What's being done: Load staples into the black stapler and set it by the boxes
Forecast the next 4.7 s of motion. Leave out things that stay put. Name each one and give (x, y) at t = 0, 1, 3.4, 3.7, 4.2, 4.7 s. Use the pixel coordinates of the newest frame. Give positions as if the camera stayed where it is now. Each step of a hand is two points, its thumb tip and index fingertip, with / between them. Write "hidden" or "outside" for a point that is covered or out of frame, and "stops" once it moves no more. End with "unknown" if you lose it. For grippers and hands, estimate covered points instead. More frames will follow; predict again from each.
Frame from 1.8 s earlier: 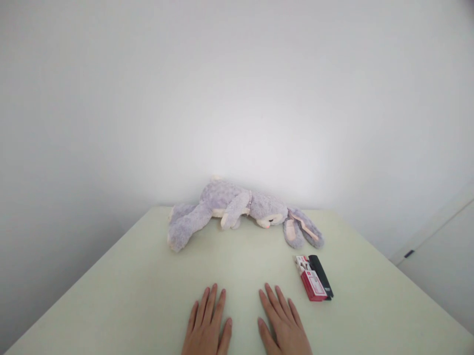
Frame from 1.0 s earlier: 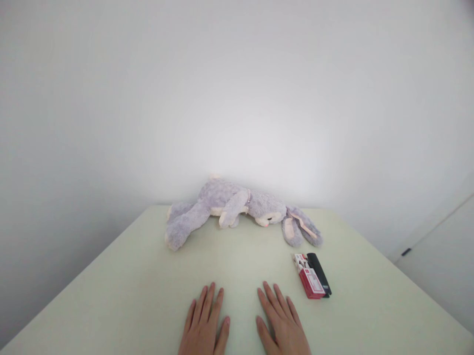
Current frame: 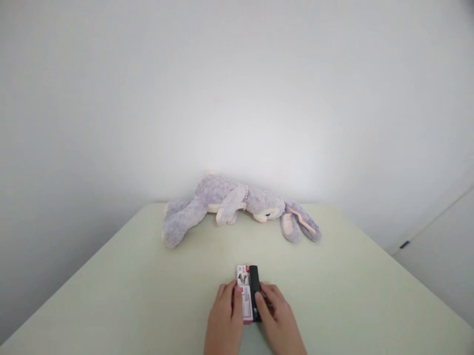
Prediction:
black stapler: (256, 292) (261, 309) (258, 295) stops
small white box with black picture: (243, 275) (216, 277) stops
red-bordered staple box: (244, 303) (193, 275) stops
red-bordered staple box: hidden (179, 300) (175, 322) stops
red and white staple box with staples picture: hidden (217, 323) (241, 333) (247, 332) (252, 330) (236, 340)
left hand: (240, 288)/(245, 283) (185, 298)/(188, 279) (235, 345)/(232, 324) (228, 346)/(227, 324) (225, 343)/(226, 326) (229, 337)/(229, 315)
right hand: (261, 293)/(254, 285) (256, 303)/(263, 283) unknown

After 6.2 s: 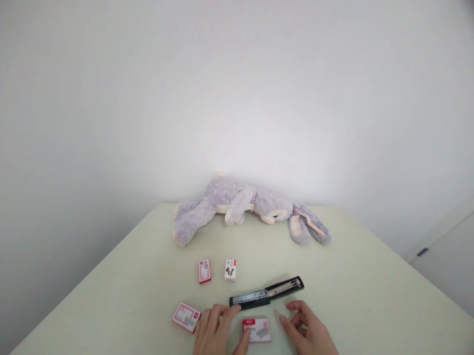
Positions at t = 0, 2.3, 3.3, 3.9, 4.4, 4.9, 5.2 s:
black stapler: (267, 294) (275, 301) (274, 301) (274, 301) (274, 302) (274, 300) (257, 300)
red-bordered staple box: (204, 270) (204, 270) (204, 270) (204, 270) (206, 269) (221, 269) (223, 274)
red-bordered staple box: (187, 318) (187, 313) hidden (194, 296) hidden hidden hidden
red and white staple box with staples picture: (256, 330) (189, 345) hidden (200, 322) (217, 309) (232, 297) hidden
left hand: (242, 326)/(239, 308) (184, 351)/(193, 330) unknown
right hand: (281, 315)/(282, 310) (269, 295)/(272, 292) (269, 294)/(272, 291) (269, 295)/(271, 291) (269, 296)/(271, 292) (269, 292)/(271, 289) (256, 291)/(255, 286)

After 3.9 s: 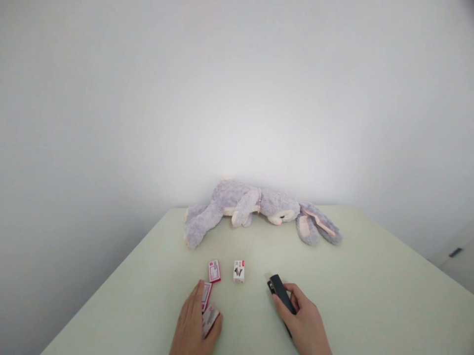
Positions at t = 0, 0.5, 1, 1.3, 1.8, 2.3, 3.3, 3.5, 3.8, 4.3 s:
black stapler: (284, 303) (283, 303) (283, 301) (266, 300) (195, 298) (184, 292) stops
small white box with black picture: (238, 270) (238, 270) (238, 270) (240, 276) (189, 278) (177, 275) stops
red-bordered staple box: (214, 270) (215, 270) (230, 270) (232, 275) (181, 278) (169, 276) stops
red-bordered staple box: (205, 296) hidden hidden hidden hidden (163, 299) (158, 306) stops
red and white staple box with staples picture: (210, 319) (225, 308) (240, 297) hidden hidden hidden (170, 305) stops
left hand: (213, 313)/(204, 284) (221, 296)/(217, 272) (243, 289)/(236, 266) (240, 292)/(241, 270) (184, 297)/(187, 277) (175, 295)/(177, 279) (257, 305)/(253, 278) stops
right hand: (277, 296)/(279, 292) (277, 296)/(280, 293) (277, 293)/(280, 290) (264, 292)/(264, 286) (194, 295)/(193, 283) (220, 290)/(222, 276) (274, 304)/(273, 278) stops

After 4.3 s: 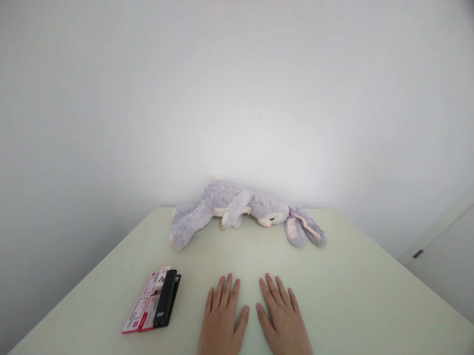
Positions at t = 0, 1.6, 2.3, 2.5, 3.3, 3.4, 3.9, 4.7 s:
black stapler: (167, 298) (238, 283) (248, 278) (255, 277) stops
red and white staple box with staples picture: (149, 313) (149, 313) (149, 313) (149, 313) (233, 320) (244, 321) (264, 315) (261, 317)
strip of staples: hidden hidden hidden hidden hidden hidden (249, 318) (257, 310)
right hand: (261, 307)/(261, 281) (242, 290)/(228, 279) (254, 262)/(255, 257) (279, 262)/(273, 259) (250, 314)/(247, 322) (250, 310)/(254, 324) (273, 309)/(275, 311) (274, 310)/(266, 301)

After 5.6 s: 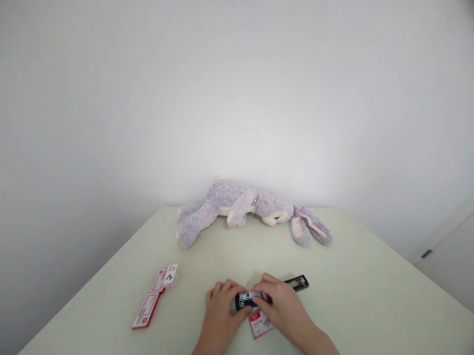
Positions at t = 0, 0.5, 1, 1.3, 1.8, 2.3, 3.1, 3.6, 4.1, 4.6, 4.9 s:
black stapler: (272, 293) (273, 294) (271, 293) (264, 297) (255, 299) (266, 287) (257, 300) stops
red-bordered staple box: (159, 282) (159, 282) (159, 282) (159, 282) (159, 282) (159, 282) (159, 282) (159, 282) (159, 282) (160, 280) (168, 297)
red-bordered staple box: (146, 311) (146, 311) (146, 311) (146, 311) (146, 311) (146, 311) (146, 311) (201, 326) (245, 310) stops
red and white staple box with staples picture: (261, 323) (261, 323) (261, 323) (261, 323) (261, 323) (258, 330) (245, 309) (245, 309) hidden hidden hidden
left hand: (248, 307)/(248, 294) (251, 311)/(250, 298) (251, 312)/(250, 298) (250, 313)/(251, 298) (244, 311)/(244, 297) (252, 342)/(271, 321) (210, 303)/(207, 284) (202, 339)/(198, 307) (247, 335)/(251, 299) (165, 273)/(168, 258) (158, 316)/(162, 287)
right hand: (257, 300)/(252, 301) (259, 302)/(255, 294) (286, 302)/(292, 313) (275, 285)/(276, 283) (256, 307)/(254, 302) (262, 284)/(268, 285) (257, 296)/(255, 288) (256, 297)/(255, 291) (257, 298)/(254, 305) (256, 298)/(255, 304) (256, 298)/(256, 308)

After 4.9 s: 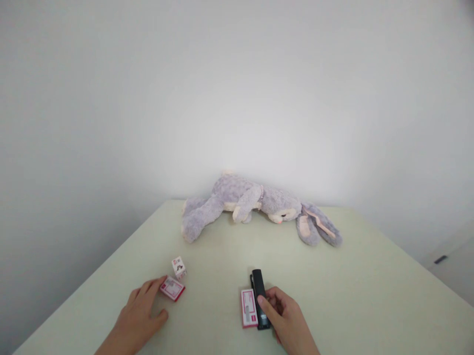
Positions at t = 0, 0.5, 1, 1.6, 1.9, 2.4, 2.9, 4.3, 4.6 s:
small white box with black picture: (179, 267) (179, 267) (179, 267) (206, 268) (231, 270) (232, 282) (239, 279) (319, 264) (319, 264)
red-bordered staple box: (173, 288) (210, 305) (249, 303) stops
left hand: (163, 306)/(167, 278) (211, 314)/(209, 286) (249, 326)/(257, 285) (204, 263)/(201, 259) (232, 265)/(231, 261) (235, 259)/(236, 269) (237, 264)/(237, 268) (305, 288)/(297, 272) (247, 306)/(250, 290)
right hand: (261, 296)/(260, 306) (261, 296)/(261, 306) (264, 297)/(261, 304) (257, 339)/(269, 288) (258, 337)/(267, 288) (258, 337)/(262, 289) (260, 331)/(264, 289) (358, 316)/(361, 293) (277, 333)/(269, 305)

